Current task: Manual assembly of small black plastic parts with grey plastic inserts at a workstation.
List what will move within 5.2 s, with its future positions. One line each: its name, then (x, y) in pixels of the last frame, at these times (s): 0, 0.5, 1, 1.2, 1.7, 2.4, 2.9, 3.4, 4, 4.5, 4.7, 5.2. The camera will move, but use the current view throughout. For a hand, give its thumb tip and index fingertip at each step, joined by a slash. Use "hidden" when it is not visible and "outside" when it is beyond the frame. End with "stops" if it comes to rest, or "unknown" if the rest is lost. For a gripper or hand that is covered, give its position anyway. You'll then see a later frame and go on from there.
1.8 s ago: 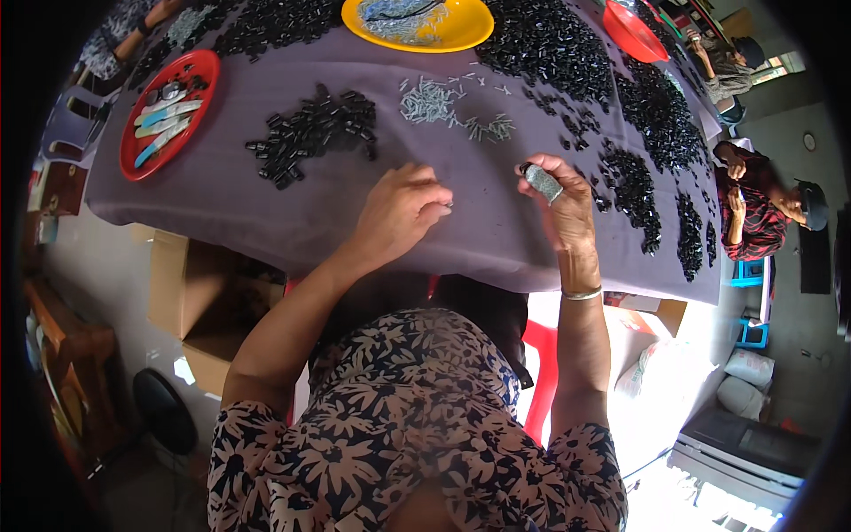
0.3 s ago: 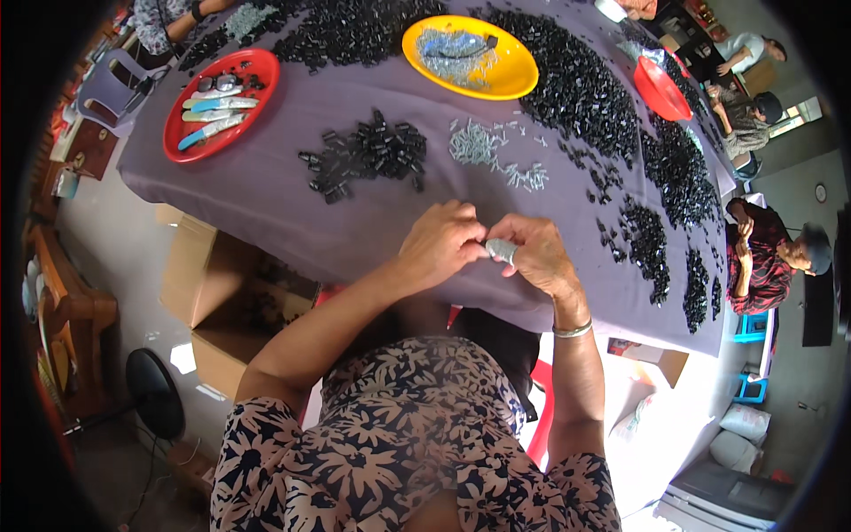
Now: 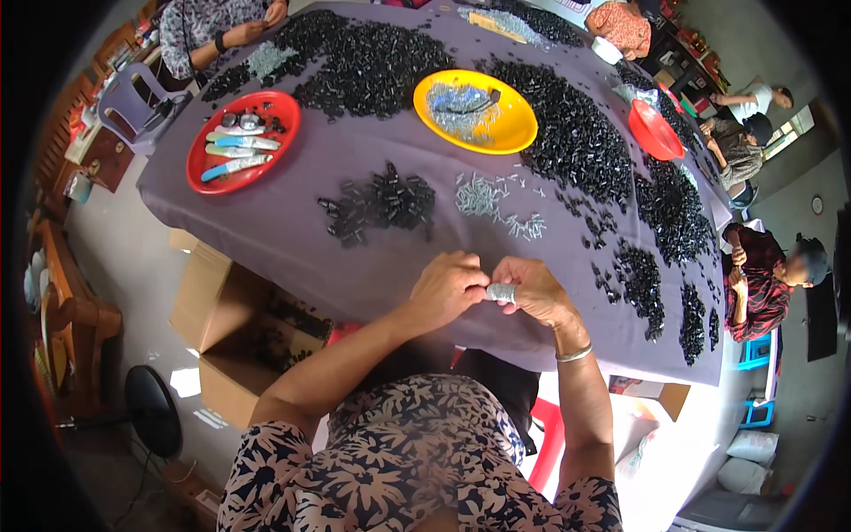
left hand: (486, 296)/(482, 286) (487, 290)/(483, 276) (480, 297)/(476, 287) (480, 296)/(473, 285) (429, 246)/(434, 229) (474, 283)/(477, 264) (475, 291)/(479, 275) (485, 292)/(486, 284) (486, 290)/(481, 282) (484, 287)/(480, 279) (479, 285)/(477, 279) (470, 282)/(475, 277)
right hand: (486, 289)/(495, 286) (483, 281)/(490, 282) (481, 291)/(483, 290) (479, 291)/(482, 288) (590, 225)/(587, 215) (537, 247)/(539, 242) (500, 278)/(501, 269) (527, 241)/(531, 235) (489, 282)/(491, 276) stops

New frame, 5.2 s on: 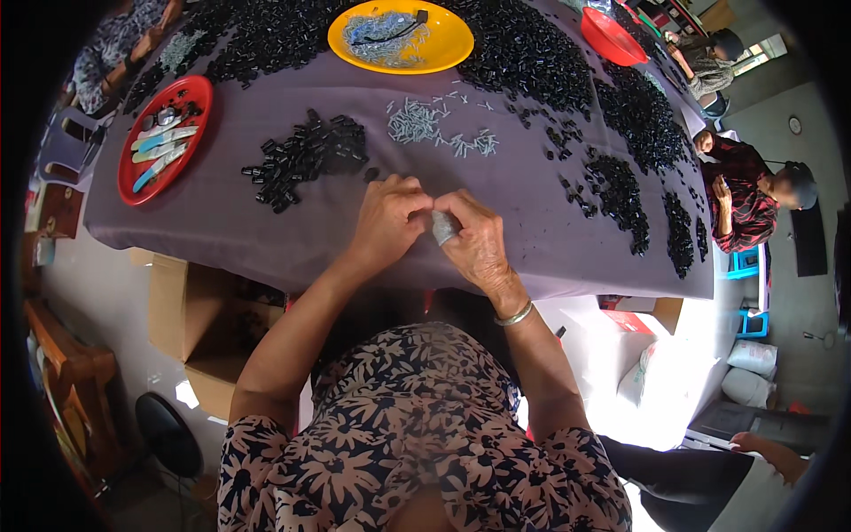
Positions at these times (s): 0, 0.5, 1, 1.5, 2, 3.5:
left hand: (423, 218)/(428, 211) (433, 222)/(431, 212) (437, 221)/(436, 213) (433, 220)/(431, 214) (436, 220)/(434, 211) (440, 222)/(436, 214)
right hand: (438, 215)/(441, 208) (499, 191)/(496, 180) (493, 142)/(494, 134) (583, 179)/(584, 174) (559, 152)/(551, 142) (447, 212)/(450, 204)

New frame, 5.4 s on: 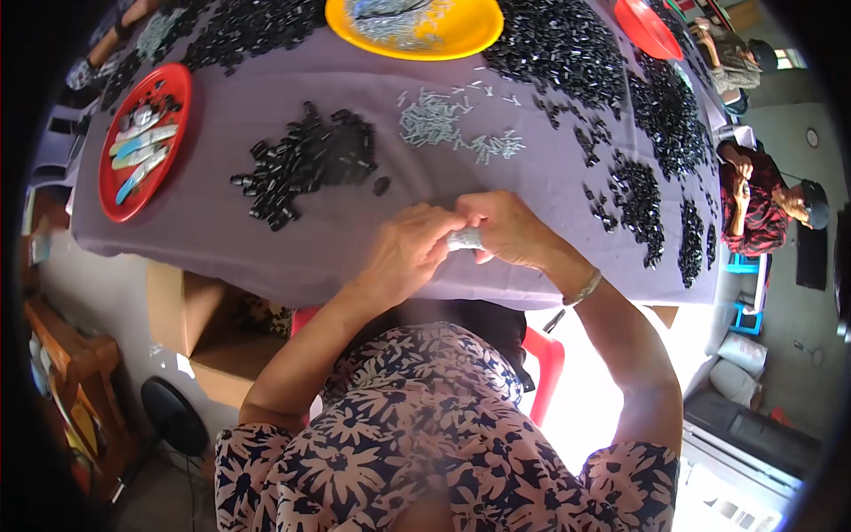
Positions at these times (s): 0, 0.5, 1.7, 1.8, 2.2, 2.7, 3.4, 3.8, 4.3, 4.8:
small black plastic part: hidden hidden (551, 160) (551, 160) (551, 160) (551, 160) (549, 157) (544, 153) (536, 169) (466, 248)
left hand: (447, 240)/(462, 222) (407, 203)/(410, 192) (352, 176)/(352, 163) (346, 170)/(343, 159) (304, 167)/(335, 192) (322, 161)/(338, 209) (336, 158)/(343, 201) (337, 163)/(345, 198) (342, 174)/(356, 193) (462, 256)/(471, 228)
right hand: (460, 235)/(467, 234) (524, 219)/(533, 210) (618, 147)/(613, 131) (618, 149)/(611, 130) (614, 139)/(601, 123) (599, 141)/(588, 122) (557, 160)/(554, 151) (555, 159)/(554, 150) (541, 174)/(540, 167) (476, 252)/(473, 241)

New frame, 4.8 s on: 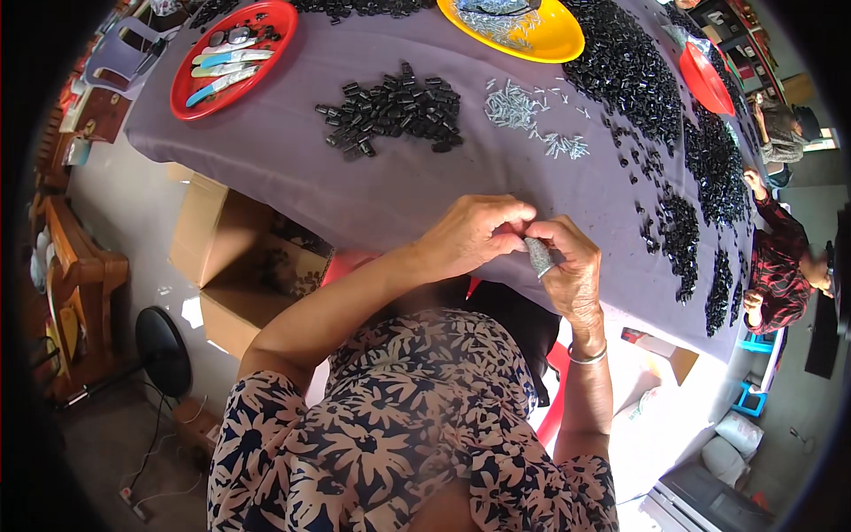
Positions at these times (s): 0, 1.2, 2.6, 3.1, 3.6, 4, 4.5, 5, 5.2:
small black plastic part: (524, 234) (512, 213) hidden hidden (519, 211) (517, 211) (515, 211) stops
left hand: (517, 243)/(532, 216) (507, 218)/(510, 212) (501, 213)/(503, 208) (503, 206)/(509, 200) (511, 214)/(512, 206) (512, 216)/(512, 208) (498, 207)/(508, 197) (494, 204)/(506, 199) (506, 213)/(509, 206)
right hand: (531, 242)/(532, 228) (561, 170)/(562, 168) (525, 215)/(527, 209) (520, 212)/(522, 206) (558, 227)/(556, 211) (536, 219)/(538, 206) (517, 213)/(524, 206) (520, 212)/(523, 204) (557, 226)/(564, 217)

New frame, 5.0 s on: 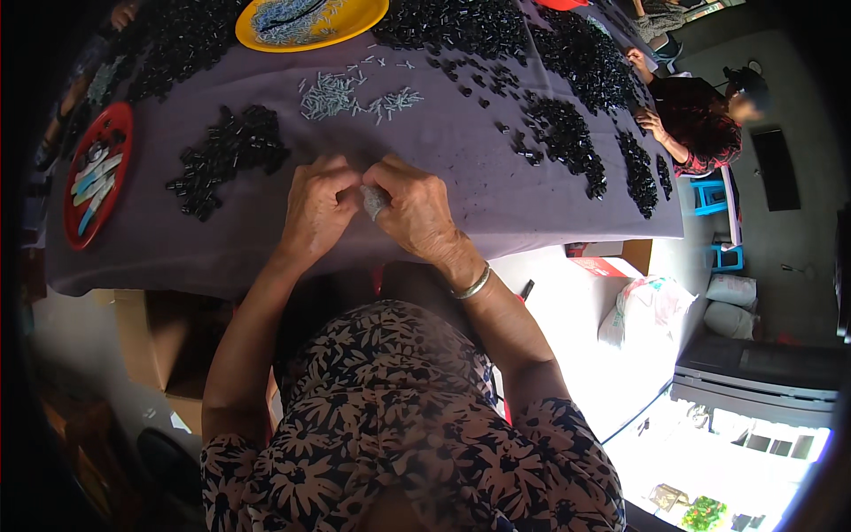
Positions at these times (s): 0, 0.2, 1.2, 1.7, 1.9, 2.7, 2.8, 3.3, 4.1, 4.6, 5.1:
small black plastic cap: hidden hidden hidden hidden hidden (403, 156) (388, 175) (378, 189) hidden hidden hidden
right hand: (376, 189)/(374, 180) (421, 184)/(423, 173) (529, 94)/(516, 79) (513, 102)/(501, 96) (513, 124)/(506, 117) (413, 163)/(402, 149) (394, 180)/(388, 166) (389, 188)/(380, 178) (377, 195)/(379, 189) (373, 203)/(383, 193) (392, 202)/(397, 194)

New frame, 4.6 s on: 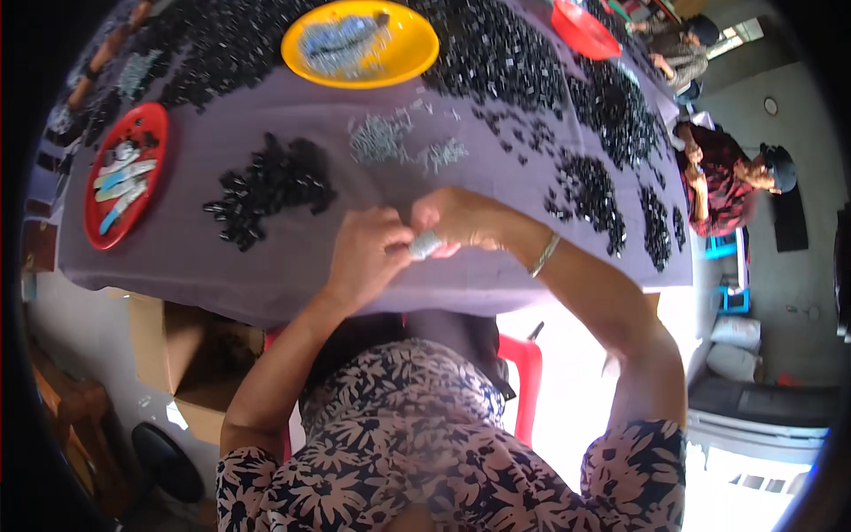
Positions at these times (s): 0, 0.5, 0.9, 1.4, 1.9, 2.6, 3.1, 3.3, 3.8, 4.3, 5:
left hand: (410, 253)/(408, 247) (394, 249)/(392, 242) (317, 210)/(315, 190) (389, 241)/(388, 225) (404, 257)/(404, 228) (405, 252)/(403, 241) (408, 248)/(409, 239) (408, 248)/(410, 237) (410, 250)/(402, 240) (405, 246)/(400, 238) (399, 244)/(396, 233)
right hand: (414, 253)/(424, 244) (432, 254)/(437, 247) (559, 225)/(561, 215) (543, 222)/(542, 215) (418, 249)/(409, 237) (455, 175)/(450, 169) (450, 166)/(446, 164) (450, 178)/(448, 177) (411, 236)/(411, 227) (414, 237)/(411, 228) (541, 205)/(537, 190)

